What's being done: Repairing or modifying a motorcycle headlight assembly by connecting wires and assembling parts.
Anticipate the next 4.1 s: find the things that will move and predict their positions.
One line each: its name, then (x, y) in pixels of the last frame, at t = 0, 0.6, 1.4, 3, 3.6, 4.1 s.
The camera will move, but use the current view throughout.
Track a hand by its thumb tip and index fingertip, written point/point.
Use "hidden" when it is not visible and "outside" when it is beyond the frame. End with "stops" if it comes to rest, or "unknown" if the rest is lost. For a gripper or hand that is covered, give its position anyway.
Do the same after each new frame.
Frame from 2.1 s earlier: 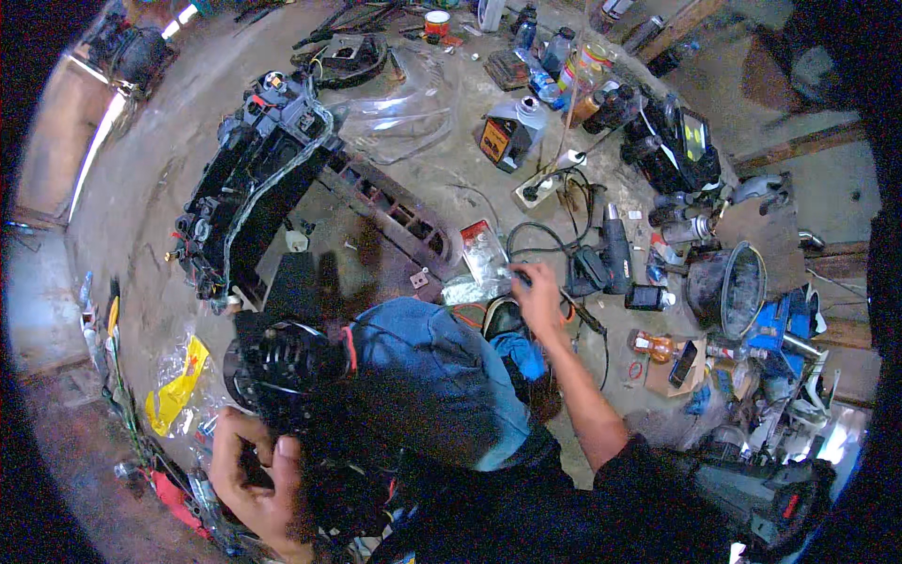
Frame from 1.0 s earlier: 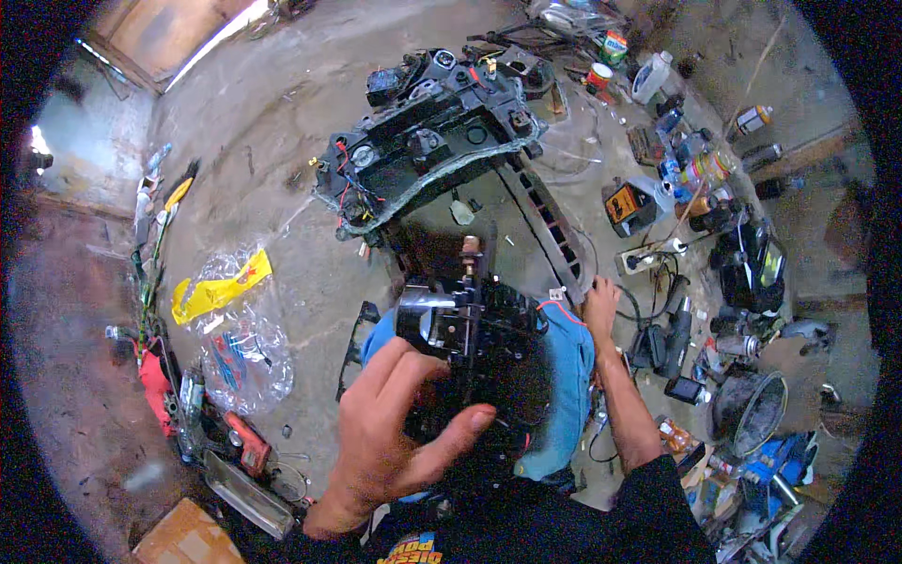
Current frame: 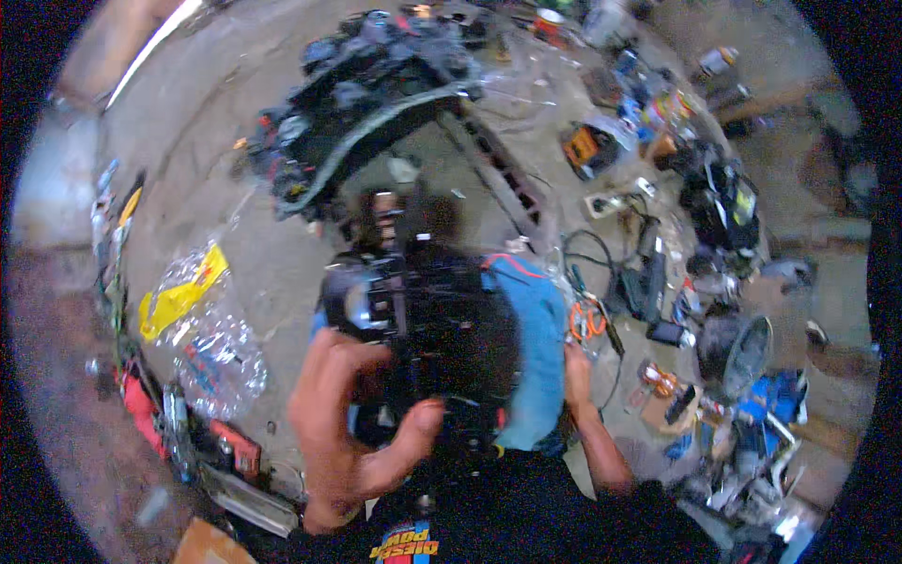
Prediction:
black dual projector headlight assembly on bracket: (416, 352) (429, 352) (435, 353) (430, 346) stops
small metal screw: hidden (483, 339) (469, 345) (458, 343) (450, 340) (449, 337)
left hand: (440, 402)/(384, 361) (452, 397)/(404, 356) (461, 406)/(413, 366) (456, 397)/(408, 358) (453, 392)/(406, 355) (452, 390)/(408, 355)
right hand: (552, 362)/(559, 346) (494, 358)/(503, 334) (481, 360)/(491, 344) (468, 352)/(475, 339) (484, 350)/(467, 352) (485, 341)/(468, 354)

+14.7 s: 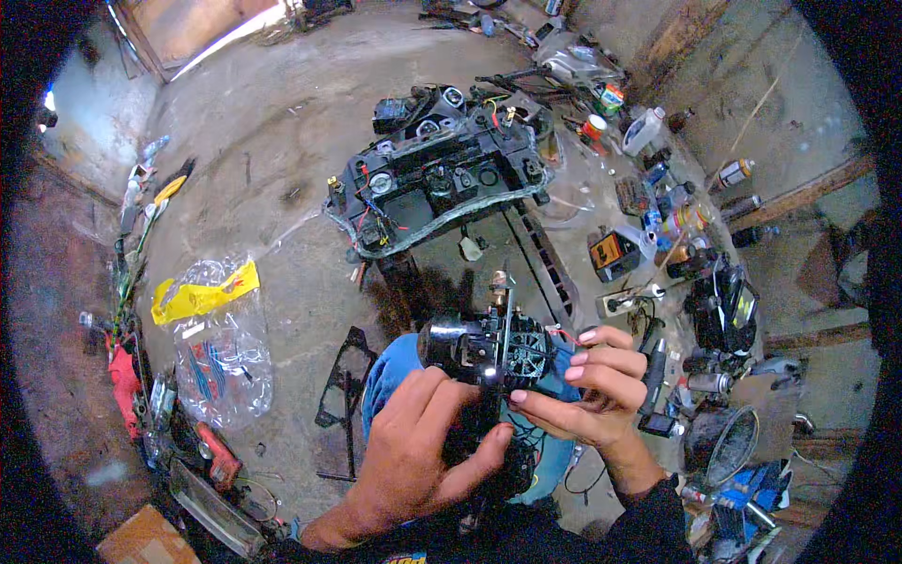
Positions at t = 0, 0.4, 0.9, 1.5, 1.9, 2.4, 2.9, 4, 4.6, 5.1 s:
black dual projector headlight assembly on bracket: (490, 398) (487, 398) (483, 396) (473, 396) (458, 401) (452, 411) (452, 411) (453, 408) (466, 425) (516, 421)
blue cloth: hidden hidden hidden hidden hidden (542, 423) (612, 393) (413, 230) (297, 265) (338, 466)
left hand: (503, 434)/(474, 402) (502, 436)/(471, 405) (499, 434)/(474, 402) (491, 431)/(467, 401) (477, 431)/(438, 403) (308, 393)/(319, 357) (519, 422)/(503, 339) (381, 217)/(401, 199) (282, 294)/(275, 250) (353, 490)/(363, 450)
right hand: (518, 395)/(518, 411) (516, 400)/(518, 410) (517, 400)/(515, 410) (509, 397)/(511, 406) (543, 410)/(561, 387) (549, 434)/(553, 424) (600, 446)/(644, 405) (487, 530)/(532, 483) (654, 473)/(654, 410) (732, 273)/(676, 190)

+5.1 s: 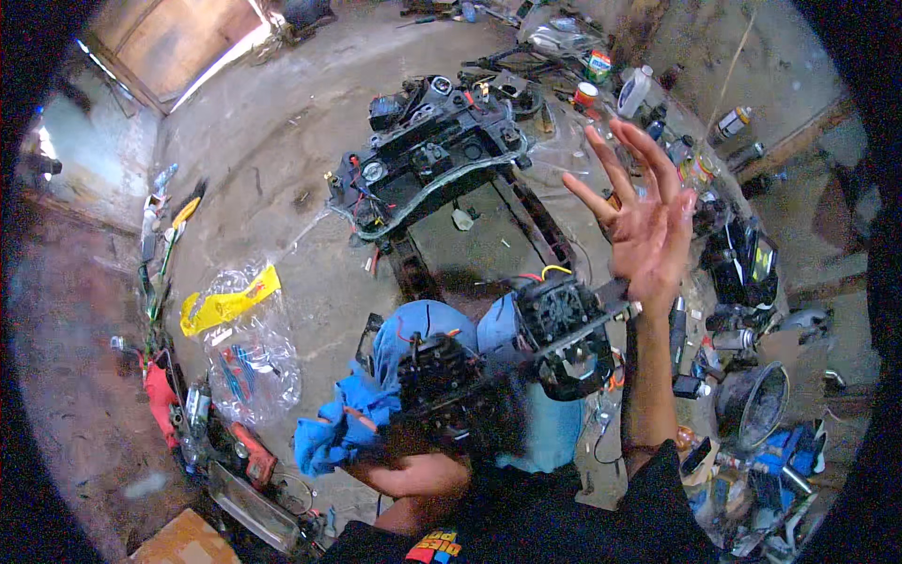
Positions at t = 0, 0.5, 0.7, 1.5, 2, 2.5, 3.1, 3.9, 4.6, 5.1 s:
black dual projector headlight assembly on bracket: (505, 369) (504, 353) (501, 358) (505, 357) (504, 358) (504, 358) (516, 351) (500, 354) stops
blue cloth: (342, 426) (347, 427) (345, 430) (530, 492) (510, 478) stops
dark-handled screwdriver: (636, 386) (636, 386) (636, 386) (636, 386) (636, 386) (631, 382) (649, 415) (538, 450) stops
left hand: (357, 449)/(366, 409) (399, 461)/(410, 432) (420, 470)/(429, 443) (512, 506)/(510, 492) outside/(420, 543) (397, 414)/(402, 370) (475, 437)/(482, 351) (458, 398)/(471, 349) (437, 355)/(465, 349) (458, 354)/(458, 340)
right hand: (706, 197)/(637, 126) (645, 142)/(562, 139) (646, 144)/(560, 148) (608, 185)/(544, 188) (679, 232)/(659, 216) (628, 394)/(643, 382) (635, 419)/(647, 402) (537, 479)/(548, 436) (532, 474)/(546, 430) (537, 476)/(552, 443)

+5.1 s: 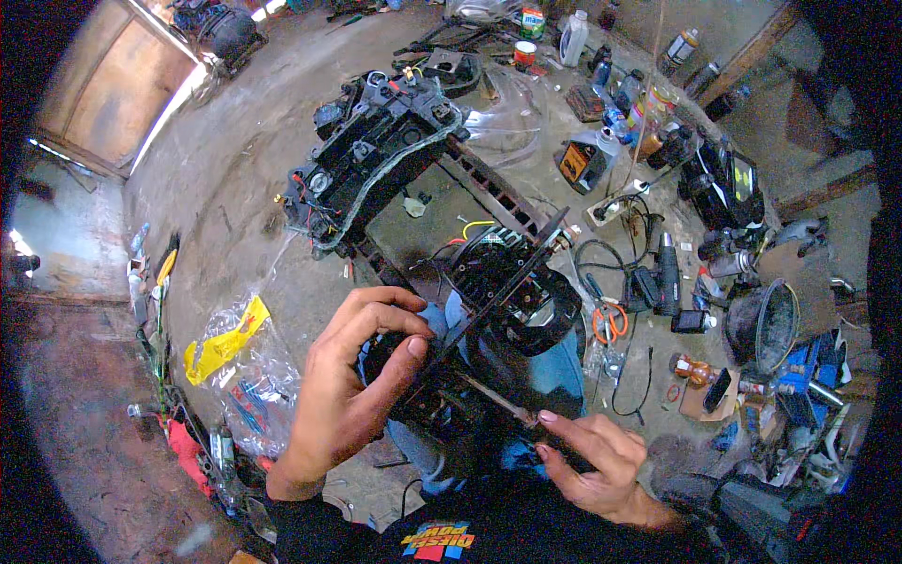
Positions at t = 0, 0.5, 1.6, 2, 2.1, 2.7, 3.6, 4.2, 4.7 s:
black dual projector headlight assembly on bracket: (465, 331) (468, 333) (469, 334) (471, 334) (472, 334) (464, 335) (482, 340) (492, 336) (493, 336)
dark-handled screwdriver: (530, 420) (536, 425) (537, 416) (536, 425) (539, 423) (521, 426) (555, 413) (565, 407) (572, 410)
left hand: (421, 344)/(419, 330) (424, 347)/(420, 337) (427, 348)/(424, 340) (428, 349)/(424, 342) (429, 350)/(425, 343) (424, 349)/(421, 345) (462, 398)/(435, 347) (471, 389)/(439, 343) (470, 389)/(440, 347)
right hand: (539, 449)/(545, 414) (540, 456)/(549, 420) (545, 441)/(548, 417) (541, 457)/(536, 428) (539, 455)/(543, 427) (533, 454)/(519, 438) (553, 440)/(556, 408) (571, 430)/(550, 430) (570, 422)/(549, 436)

